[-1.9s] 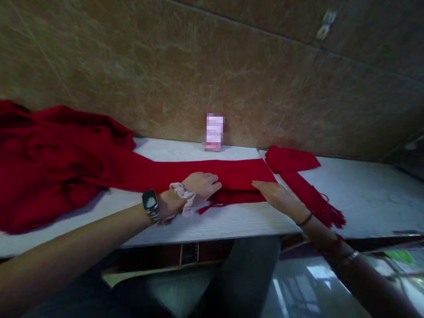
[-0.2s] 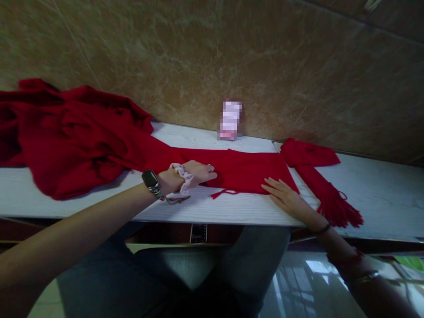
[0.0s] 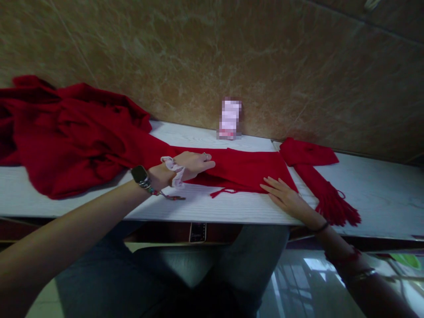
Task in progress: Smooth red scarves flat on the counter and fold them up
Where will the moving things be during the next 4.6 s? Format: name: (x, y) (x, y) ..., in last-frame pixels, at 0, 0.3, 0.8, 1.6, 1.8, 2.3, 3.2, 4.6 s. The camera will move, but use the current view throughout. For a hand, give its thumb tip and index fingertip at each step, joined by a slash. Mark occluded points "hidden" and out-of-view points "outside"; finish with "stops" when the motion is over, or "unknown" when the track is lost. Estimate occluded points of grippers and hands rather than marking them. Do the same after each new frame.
right hand: (270, 195)/(259, 187) (270, 194)/(259, 186) (256, 192)/(245, 189) (250, 186)/(245, 188) (249, 189)/(244, 189) (250, 190)/(241, 186) (250, 169)/(246, 161) (241, 166)/(236, 157)

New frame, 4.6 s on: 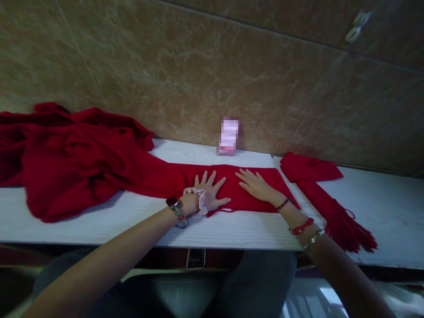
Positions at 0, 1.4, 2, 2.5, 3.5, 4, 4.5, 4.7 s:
left hand: (229, 201)/(224, 178) (231, 184)/(228, 170) (228, 183)/(223, 169) (227, 179)/(229, 168) (212, 173)/(212, 162) (227, 182)/(226, 171) (243, 198)/(241, 193) (242, 199)/(241, 194)
right hand: (241, 183)/(237, 173) (253, 176)/(251, 169) (242, 178)/(240, 169) (240, 178)/(236, 168) (255, 173)/(256, 166) (253, 178)/(251, 169) (263, 202)/(255, 196) (266, 202)/(257, 200)

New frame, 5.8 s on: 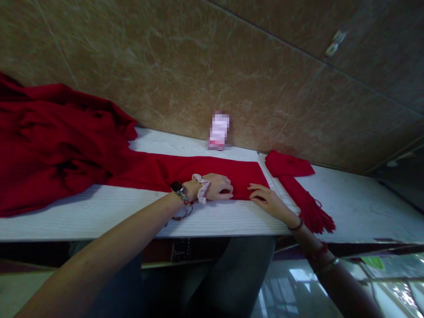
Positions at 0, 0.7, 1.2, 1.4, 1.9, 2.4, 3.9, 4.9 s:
left hand: (234, 186)/(232, 190) (229, 198)/(233, 194) (224, 190)/(223, 171) (224, 190)/(222, 171) (223, 189)/(222, 171) (221, 186)/(219, 169) (218, 178)/(214, 166) (215, 179)/(213, 167)
right hand: (253, 199)/(250, 201) (248, 187)/(248, 176) (235, 175)/(234, 166) (253, 172)/(253, 166) (241, 170)/(240, 164) (234, 175)/(231, 166) (251, 168)/(250, 161) (230, 175)/(229, 166)

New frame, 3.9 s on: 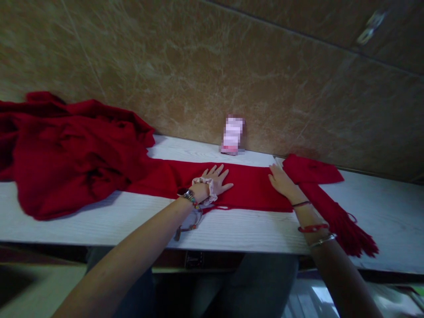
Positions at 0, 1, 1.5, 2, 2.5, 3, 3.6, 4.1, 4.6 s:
left hand: (232, 184)/(227, 171) (229, 185)/(227, 172) (223, 178)/(222, 167) unknown
right hand: (268, 174)/(266, 165) (245, 181)/(243, 171) (239, 180)/(235, 170) (244, 180)/(241, 170) (211, 183)/(209, 171) (211, 183)/(209, 171) (211, 186)/(205, 171) (217, 210)/(207, 192) (223, 193)/(218, 195)

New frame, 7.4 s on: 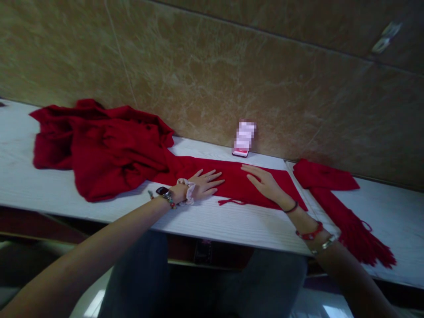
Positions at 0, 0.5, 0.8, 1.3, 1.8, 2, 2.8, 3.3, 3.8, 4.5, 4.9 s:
left hand: (215, 189)/(223, 182) (215, 190)/(223, 183) (215, 191)/(223, 183) (214, 191)/(220, 180) (218, 188)/(225, 181) (234, 196)/(243, 190) (225, 184)/(224, 172) (233, 172)/(234, 163) unknown
right hand: (247, 176)/(237, 170) (221, 165)/(217, 165) (222, 162)/(221, 162) (225, 161)/(222, 157) (237, 163)/(233, 163) (239, 162)/(234, 161) (238, 177)/(233, 169) (241, 175)/(238, 166) (266, 171)/(269, 163) (252, 182)/(258, 167) (268, 189)/(269, 178)

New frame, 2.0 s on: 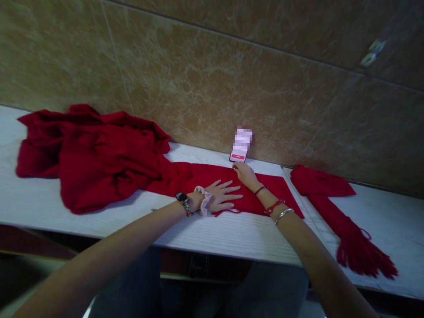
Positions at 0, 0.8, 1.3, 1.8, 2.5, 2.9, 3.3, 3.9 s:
left hand: (233, 205)/(241, 198) (223, 192)/(222, 179) (231, 179)/(232, 170) unknown
right hand: (236, 169)/(232, 168) (236, 185)/(231, 176) (239, 182)/(236, 173) (264, 178)/(267, 169) (250, 190)/(257, 174) (267, 197)/(268, 185) (242, 180)/(243, 169) (247, 180)/(248, 172)

